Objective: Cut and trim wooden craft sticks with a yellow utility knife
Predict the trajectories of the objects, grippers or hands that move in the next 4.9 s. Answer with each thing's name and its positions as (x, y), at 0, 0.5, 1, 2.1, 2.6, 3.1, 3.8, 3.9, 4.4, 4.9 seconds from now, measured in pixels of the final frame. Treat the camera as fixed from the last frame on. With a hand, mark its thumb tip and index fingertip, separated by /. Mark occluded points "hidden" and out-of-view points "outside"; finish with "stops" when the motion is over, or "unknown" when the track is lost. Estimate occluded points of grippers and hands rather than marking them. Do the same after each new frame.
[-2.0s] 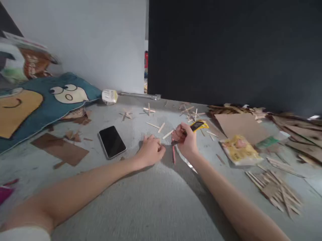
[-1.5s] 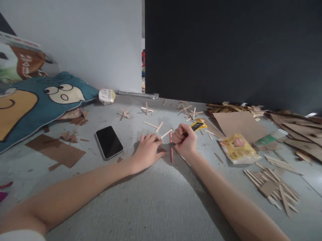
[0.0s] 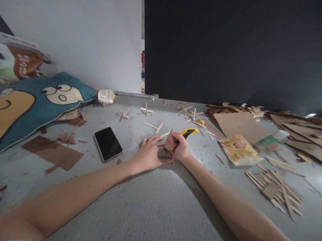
yellow utility knife: (183, 136) (181, 136) (181, 136) (180, 138) (183, 135) (185, 137) (188, 138) (189, 137) (187, 142) (184, 159)
wooden craft stick: (166, 153) (167, 155) (166, 154) (164, 155) (164, 154) (164, 155) (164, 152) (164, 151) (159, 138) (161, 140)
left hand: (172, 163)/(169, 154) (172, 162)/(167, 151) (168, 160)/(171, 154) (171, 168)/(171, 153) (167, 167)/(167, 155) (167, 168)/(169, 151) (169, 167)/(169, 145) (169, 164)/(169, 143) (166, 143)/(160, 130) (166, 144)/(161, 132)
right hand: (171, 132)/(175, 145) (168, 131)/(173, 145) (167, 134)/(172, 147) (166, 134)/(173, 146) (172, 130)/(178, 139) (175, 132)/(181, 139) (182, 129)/(187, 139) (183, 127)/(186, 138) (178, 135)/(173, 134) (172, 151)/(168, 147)

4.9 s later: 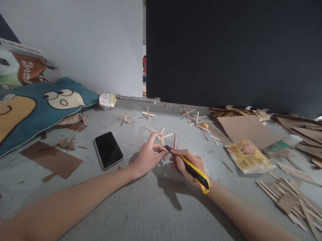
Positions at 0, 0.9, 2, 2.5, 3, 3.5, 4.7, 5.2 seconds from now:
yellow utility knife: (189, 167) (188, 168) (189, 165) (189, 165) (190, 160) (191, 156) (185, 153) (182, 143)
wooden craft stick: (164, 146) (164, 147) (165, 144) (163, 146) (163, 146) (162, 146) (162, 142) (160, 140)
left hand: (169, 150)/(164, 137) (166, 151)/(165, 138) (167, 142)/(165, 141) (166, 141)/(165, 144) (166, 140)/(164, 145) (165, 141)/(164, 144) (165, 140)/(164, 140) (163, 138)/(161, 144)
right hand: (176, 158)/(171, 154) (176, 158)/(170, 155) (175, 154)/(172, 152) (174, 155)/(171, 152) (175, 150)/(173, 149) (177, 147)/(173, 147) (187, 141)/(175, 140) (179, 147)/(177, 142)

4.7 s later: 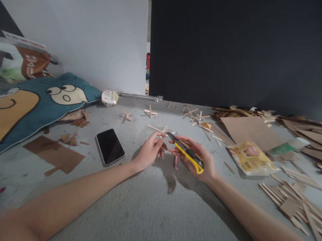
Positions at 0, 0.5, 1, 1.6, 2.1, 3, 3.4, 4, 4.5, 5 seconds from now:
yellow utility knife: (187, 153) (184, 142) (178, 149) stops
left hand: (167, 138)/(166, 138) (165, 137)/(163, 142) (161, 138)/(161, 142) (162, 138)/(162, 143) (161, 138)/(162, 143) (160, 137)/(160, 143) (159, 138)/(162, 138) (154, 148)/(166, 143) (154, 150)/(166, 144) (157, 135)/(161, 137)
right hand: (190, 140)/(177, 139) (181, 146)/(179, 141) (179, 149)/(173, 144) (180, 149)/(173, 145) (180, 151)/(172, 145) (180, 152)/(172, 146) (180, 153)/(171, 146) (179, 155)/(171, 147) stops

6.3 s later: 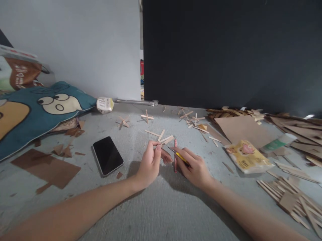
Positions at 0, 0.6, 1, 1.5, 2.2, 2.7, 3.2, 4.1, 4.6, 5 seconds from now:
yellow utility knife: (180, 157) (186, 149) (192, 147) (188, 157) (183, 158) (180, 158) (179, 157) (183, 149) (204, 153) (201, 150)
wooden craft stick: (163, 144) (161, 142) (170, 151) (172, 154) (171, 155) (170, 154) (169, 154) (166, 154) (167, 157) (168, 153)
left hand: (161, 145)/(162, 150) (157, 140)/(159, 146) (166, 150)/(164, 156) (170, 156)/(169, 157) (170, 160)/(169, 159) (169, 159)/(167, 159) (169, 157)/(167, 157) (164, 159)/(164, 159) (168, 160)/(166, 160) (164, 158)/(165, 163)
right hand: (178, 156)/(170, 150) (185, 153)/(178, 149) (186, 150)/(187, 141) (178, 155)/(176, 154) (175, 156)/(173, 155) (176, 157)/(172, 155) (175, 157)/(171, 155) (190, 150)/(187, 135) (189, 142)/(185, 142) (185, 145)/(183, 142)

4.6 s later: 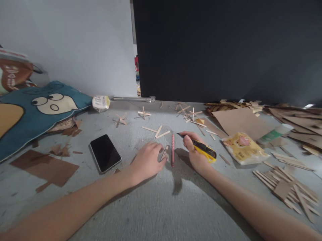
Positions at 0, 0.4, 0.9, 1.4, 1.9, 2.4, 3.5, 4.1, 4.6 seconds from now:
yellow utility knife: (199, 147) (196, 145) (195, 144) (190, 142) (187, 143) (187, 143) (185, 141) (186, 147) (186, 148)
wooden craft stick: (164, 153) (165, 148) (166, 149) (166, 153) (166, 154) (166, 154) (166, 152) (166, 154) (164, 160)
left hand: (165, 155)/(163, 155) (161, 153)/(162, 158) (164, 151)/(167, 150) (166, 157)/(168, 153) (168, 159)/(169, 153) (169, 159)/(168, 152) (167, 148)/(168, 146) (171, 153)/(171, 148) (173, 154)/(172, 156)
right hand: (185, 136)/(181, 137) (180, 140)/(179, 138) (181, 141)/(178, 143) (179, 143)/(181, 144) (176, 143)/(176, 146) (175, 144)/(176, 146) (169, 145)/(173, 147) (168, 151)/(172, 153) (175, 146)/(174, 152)

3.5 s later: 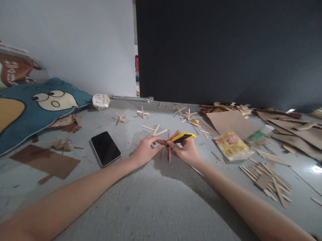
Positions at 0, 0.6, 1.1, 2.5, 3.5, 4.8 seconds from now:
yellow utility knife: (181, 138) (181, 143) (182, 143) (179, 142) (179, 143) (178, 144)
wooden craft stick: (163, 149) (163, 150) (161, 156) (161, 156) stops
left hand: (164, 145)/(165, 143) (168, 149)/(168, 145) (169, 150)/(168, 152) (167, 166)/(165, 156) (166, 170)/(166, 157) (167, 163)/(164, 153)
right hand: (166, 141)/(169, 143) (165, 146)/(169, 149) (172, 141)/(170, 147) (167, 133)/(176, 150) stops

